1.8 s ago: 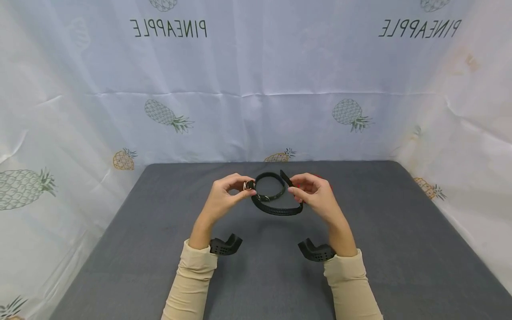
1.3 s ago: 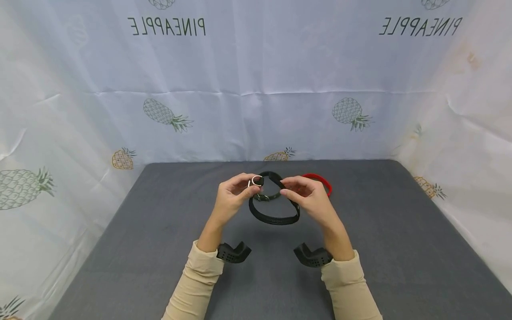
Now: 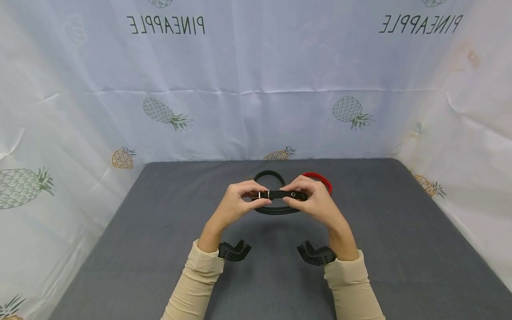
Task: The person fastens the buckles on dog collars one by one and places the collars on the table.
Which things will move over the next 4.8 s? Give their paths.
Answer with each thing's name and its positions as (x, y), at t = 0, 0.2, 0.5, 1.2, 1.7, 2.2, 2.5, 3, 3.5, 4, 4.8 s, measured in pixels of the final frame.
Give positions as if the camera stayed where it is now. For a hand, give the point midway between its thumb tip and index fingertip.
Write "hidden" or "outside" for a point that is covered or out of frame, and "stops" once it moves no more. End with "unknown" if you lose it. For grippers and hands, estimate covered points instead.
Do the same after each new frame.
left hand: (269, 202) (270, 202) (271, 202) (273, 196) (274, 193) (271, 189) (271, 189) (273, 193) (274, 190) (272, 188) (262, 181)
right hand: (283, 198) (281, 199) (281, 200) (273, 193) (282, 185) (281, 185) (280, 187) (279, 189) (278, 187) (274, 190) (273, 187)

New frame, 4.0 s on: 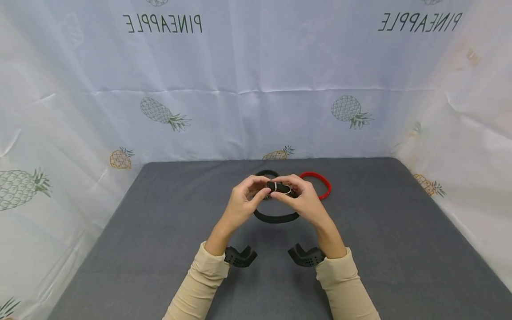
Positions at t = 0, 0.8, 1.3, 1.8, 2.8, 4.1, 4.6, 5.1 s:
left hand: (270, 188) (260, 181) (248, 174) (254, 176) (270, 191) (271, 196) (271, 192) (269, 188)
right hand: (273, 190) (271, 187) (273, 186) (277, 184) (275, 183) (270, 190) (274, 186) (279, 181)

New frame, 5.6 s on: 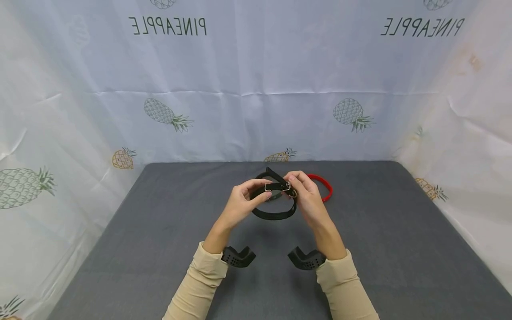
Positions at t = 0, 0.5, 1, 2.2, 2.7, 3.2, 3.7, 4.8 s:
black dog collar: (274, 198) (274, 203) (271, 202) (267, 202) (268, 203) (268, 202) (269, 201) (264, 193)
left hand: (272, 190) (276, 194) (275, 196) (273, 196) (271, 195) (269, 192) (270, 191) (257, 181)
right hand: (287, 179) (282, 184) (283, 189) (279, 195) (279, 188) (279, 195) (278, 194) (282, 191)

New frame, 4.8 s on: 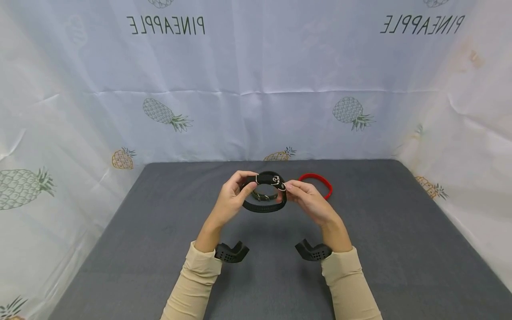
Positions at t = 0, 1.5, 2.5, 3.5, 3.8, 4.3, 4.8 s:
black dog collar: (263, 193) (263, 192) (240, 185) (225, 180) (223, 182) stops
left hand: (257, 181) (245, 185) (205, 181) (197, 178) stops
right hand: (281, 191) (282, 188) (250, 190) (226, 192) (221, 194) (222, 194) (217, 195)

